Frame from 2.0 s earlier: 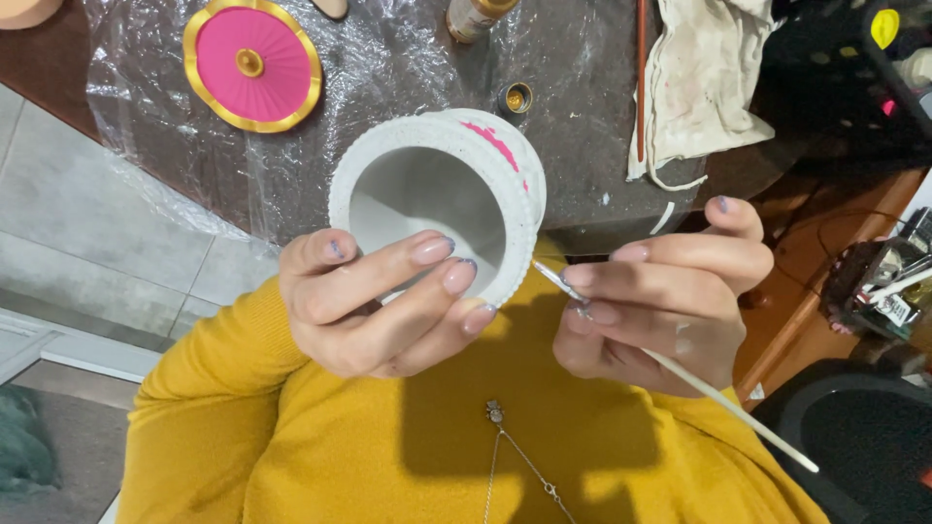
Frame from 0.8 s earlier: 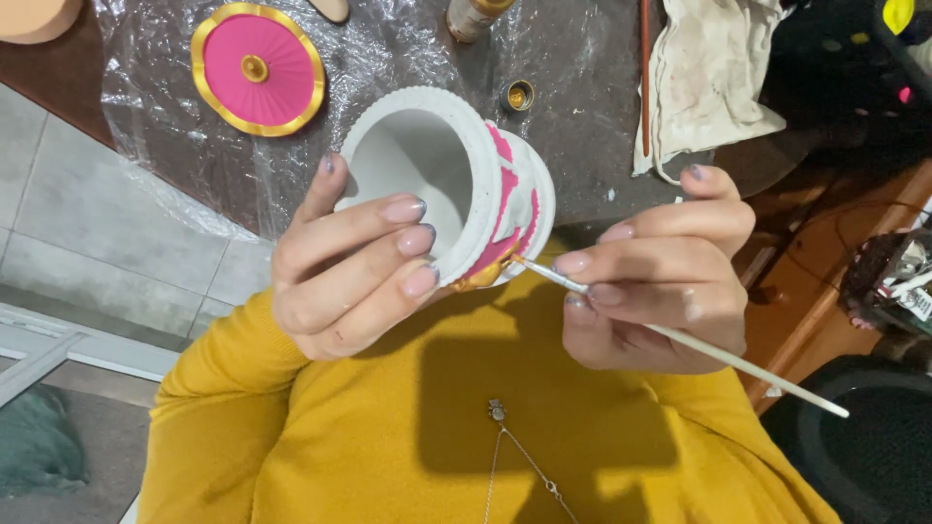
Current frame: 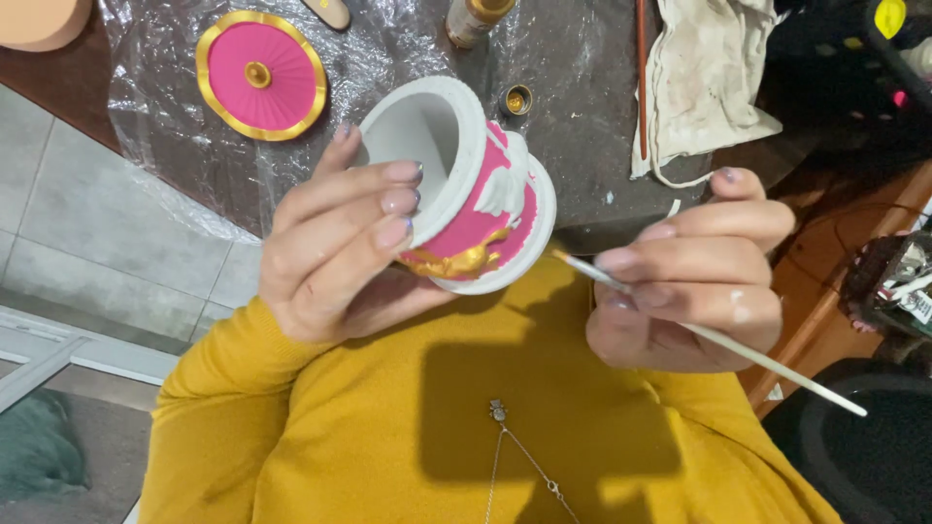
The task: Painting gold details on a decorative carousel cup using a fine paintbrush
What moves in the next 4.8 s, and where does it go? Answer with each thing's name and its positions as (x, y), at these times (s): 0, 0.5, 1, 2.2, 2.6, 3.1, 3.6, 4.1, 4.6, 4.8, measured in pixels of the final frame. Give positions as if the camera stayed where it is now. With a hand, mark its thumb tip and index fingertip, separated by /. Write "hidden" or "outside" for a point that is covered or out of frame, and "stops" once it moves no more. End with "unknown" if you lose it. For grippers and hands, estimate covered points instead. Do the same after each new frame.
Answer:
pink and white carousel cup: (456, 189) (491, 231) (535, 270) (503, 324) (446, 238) (451, 244) (411, 190) (451, 198) (464, 190) (455, 192)
fine white-handled paintbrush: (709, 333) (608, 208) (664, 231) (640, 265) (693, 265) (750, 194) (659, 164) (601, 160) (603, 154) (733, 188)
left hand: (472, 278)/(395, 225) (498, 294)/(445, 142) (510, 317)/(491, 147) (458, 385)/(450, 267) (449, 310)/(365, 212) (438, 313)/(391, 232) (448, 262)/(311, 201) (475, 252)/(374, 181) (479, 250)/(393, 172) (478, 255)/(385, 187)
right hand: (622, 287)/(651, 304) (523, 291)/(542, 139) (573, 307)/(610, 190) (551, 359)/(573, 254) (646, 237)/(701, 152) (674, 168)/(657, 150) (588, 147)/(571, 144) (558, 147)/(554, 147) (560, 138)/(557, 144) (654, 145)/(647, 149)

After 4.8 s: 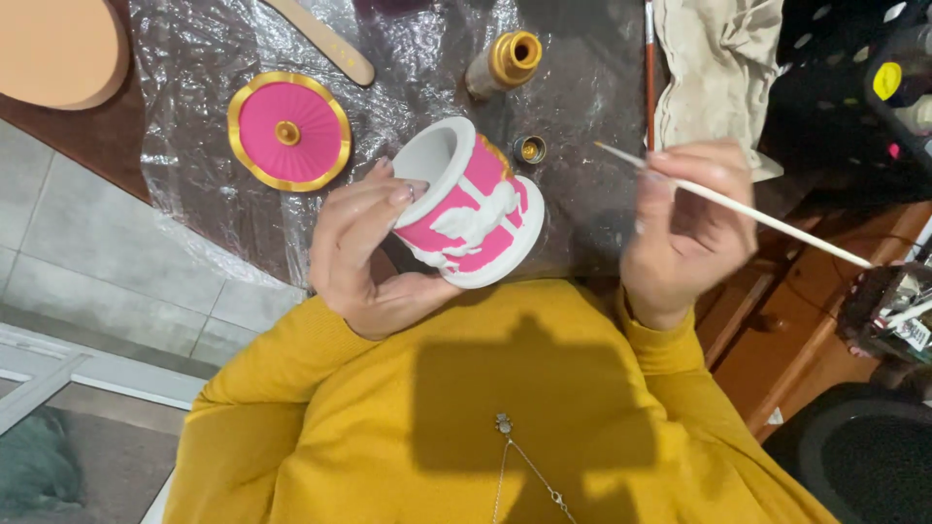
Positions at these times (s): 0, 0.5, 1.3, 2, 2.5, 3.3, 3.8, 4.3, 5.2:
fine white-handled paintbrush: (732, 205) (712, 321) (600, 303) (593, 302) (597, 303) (604, 308) (607, 314) (620, 314) (609, 310)
left hand: (486, 263)/(400, 198) (469, 270)/(414, 243) (488, 276)/(431, 200) (487, 282)/(430, 204) stops
right hand: (658, 162)/(651, 165) (655, 308)/(633, 291) (550, 261)/(556, 274) (542, 265)/(549, 274) (552, 252)/(552, 274) (559, 261)/(558, 278) (563, 263)/(560, 282) (572, 283)/(585, 279) (561, 279)/(569, 271)

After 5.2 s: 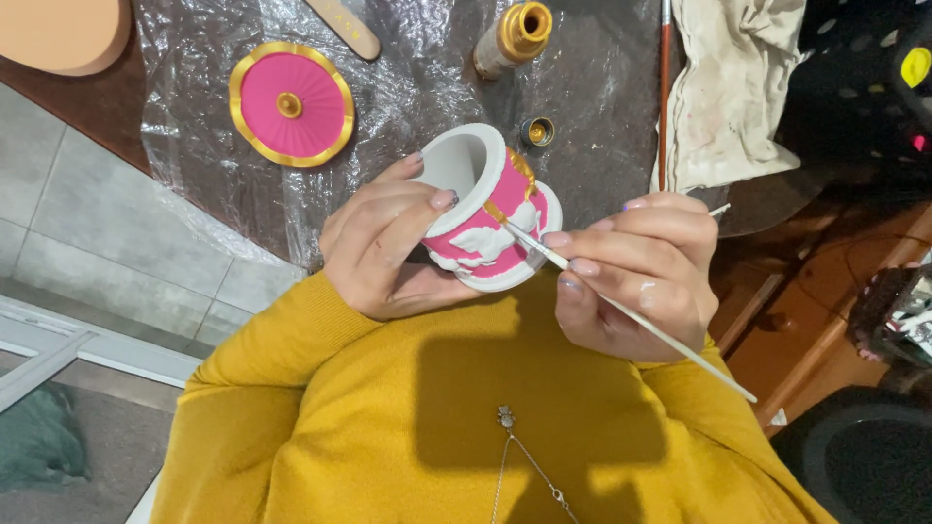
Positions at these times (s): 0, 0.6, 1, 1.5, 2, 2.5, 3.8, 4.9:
pink and white carousel cup: (484, 210) (487, 227) (493, 239) (493, 232) (432, 176) (439, 172) (445, 176) (448, 179)
fine white-handled paintbrush: (626, 310) (704, 248) (605, 250) (637, 177) (629, 186) (614, 194) (601, 332) (601, 335)
left hand: (494, 279)/(440, 200) (495, 303)/(421, 202) (492, 309)/(419, 260) (420, 246)/(463, 225) (378, 229)/(396, 172) (388, 218)/(412, 169) (436, 264)/(448, 226) (438, 267)/(451, 233)
right hand: (577, 276)/(586, 268) (666, 268)/(676, 209) (514, 341)/(574, 185) (571, 333)/(592, 124) (599, 165)/(591, 161) (588, 171)/(576, 165) (541, 293)/(563, 304) (540, 299)/(558, 304)

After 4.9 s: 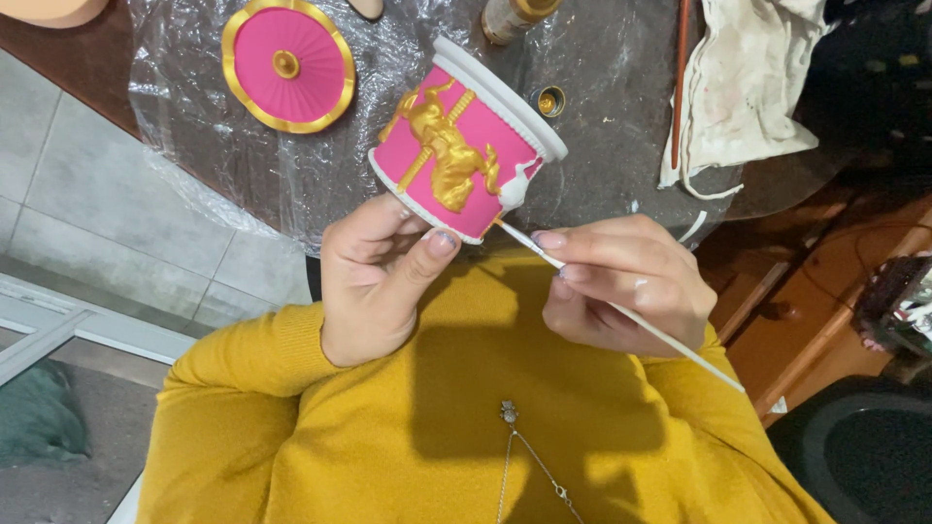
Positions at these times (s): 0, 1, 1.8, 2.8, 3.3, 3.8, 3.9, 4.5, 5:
pink and white carousel cup: (463, 144) (471, 143) (471, 145) (473, 146) (476, 141) (539, 202) (550, 238) (548, 232) (508, 228)
fine white-handled paintbrush: (619, 306) (618, 315) (615, 321) (619, 310) (727, 289) (769, 197) (703, 185) (689, 209) (655, 117)
left hand: (451, 236)/(464, 202) (457, 236)/(468, 198) (459, 235)/(469, 200) (454, 234)/(468, 193) (456, 232)/(445, 143) (463, 224)/(497, 172) (473, 245)/(508, 207) (522, 294)/(511, 187) (491, 306)/(471, 180)
right hand: (555, 271)/(575, 274) (549, 278)/(560, 281) (546, 286)/(559, 292) (563, 267)/(572, 272) (670, 258)/(691, 261) (637, 272)/(738, 181) (578, 284)/(662, 163) (575, 328)/(662, 178) (619, 111)/(604, 110)

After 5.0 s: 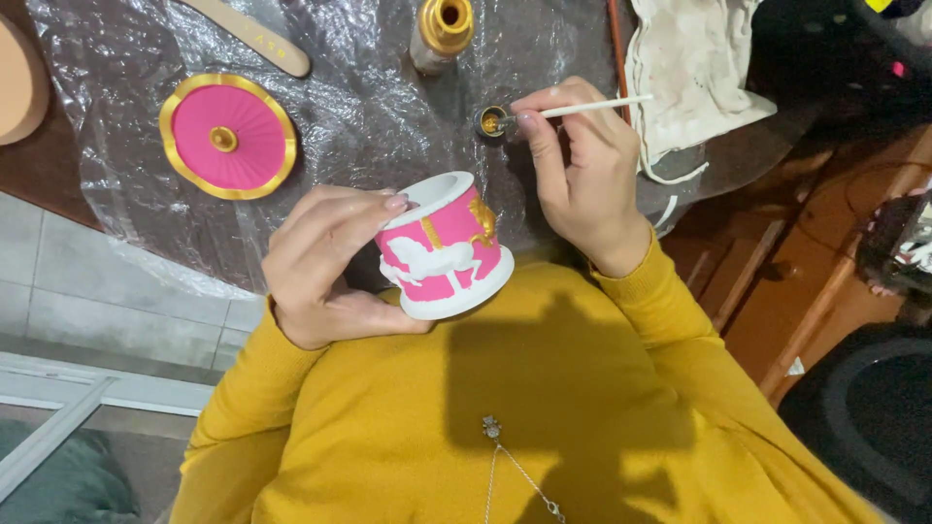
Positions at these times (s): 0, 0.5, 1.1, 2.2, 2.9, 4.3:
pink and white carousel cup: (443, 246) (438, 233) (420, 250) (414, 260) stops
fine white-handled paintbrush: (571, 111) (556, 117) (638, 195) (588, 227) (575, 239) (574, 242)
left hand: (439, 325)/(395, 205) (451, 296)/(391, 198) (447, 320)/(404, 218) (454, 296)/(410, 217) (451, 300)/(407, 216) (451, 307)/(409, 218)
right hand: (532, 111)/(520, 111) (519, 115)/(513, 118) (543, 207)/(540, 193) (486, 231)/(476, 233) (473, 238)/(465, 232) (470, 236)/(461, 231)

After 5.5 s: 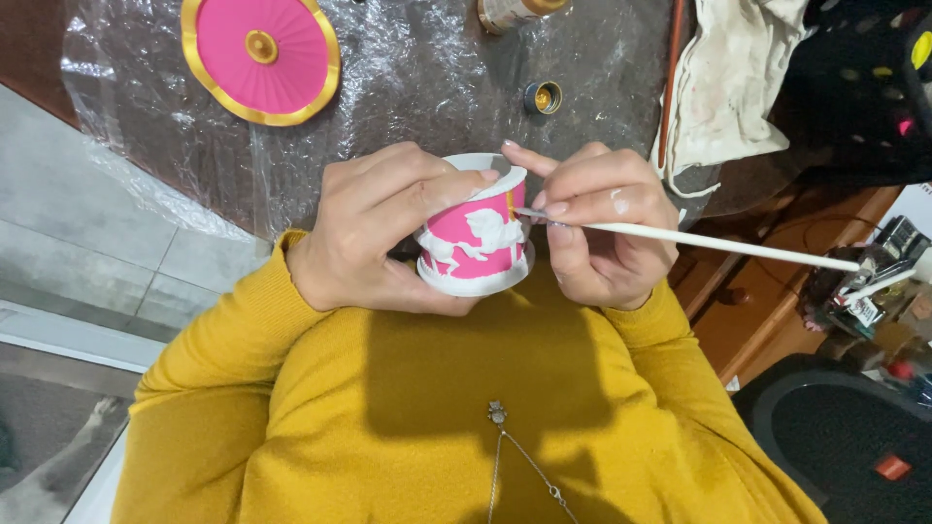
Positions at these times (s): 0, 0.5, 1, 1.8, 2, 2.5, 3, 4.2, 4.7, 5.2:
fine white-handled paintbrush: (684, 239) (686, 240) (685, 248) (694, 242) (742, 242) (661, 116) (626, 114) (678, 258) (681, 270) (679, 271)
left hand: (504, 274)/(489, 177) (504, 274)/(490, 178) (503, 273)/(491, 179) (503, 272)/(490, 180) (497, 288)/(482, 177) (489, 297)/(469, 173) (496, 296)/(473, 172) (501, 273)/(477, 161) stops
right hand: (565, 213)/(554, 215) (567, 220)/(557, 219) (562, 231)/(561, 230) (570, 225)/(556, 231) (600, 220)/(591, 224) (599, 105)/(595, 103) (577, 98)/(573, 99) (574, 248)/(581, 243) (573, 252)/(573, 252) (574, 252)/(572, 252)

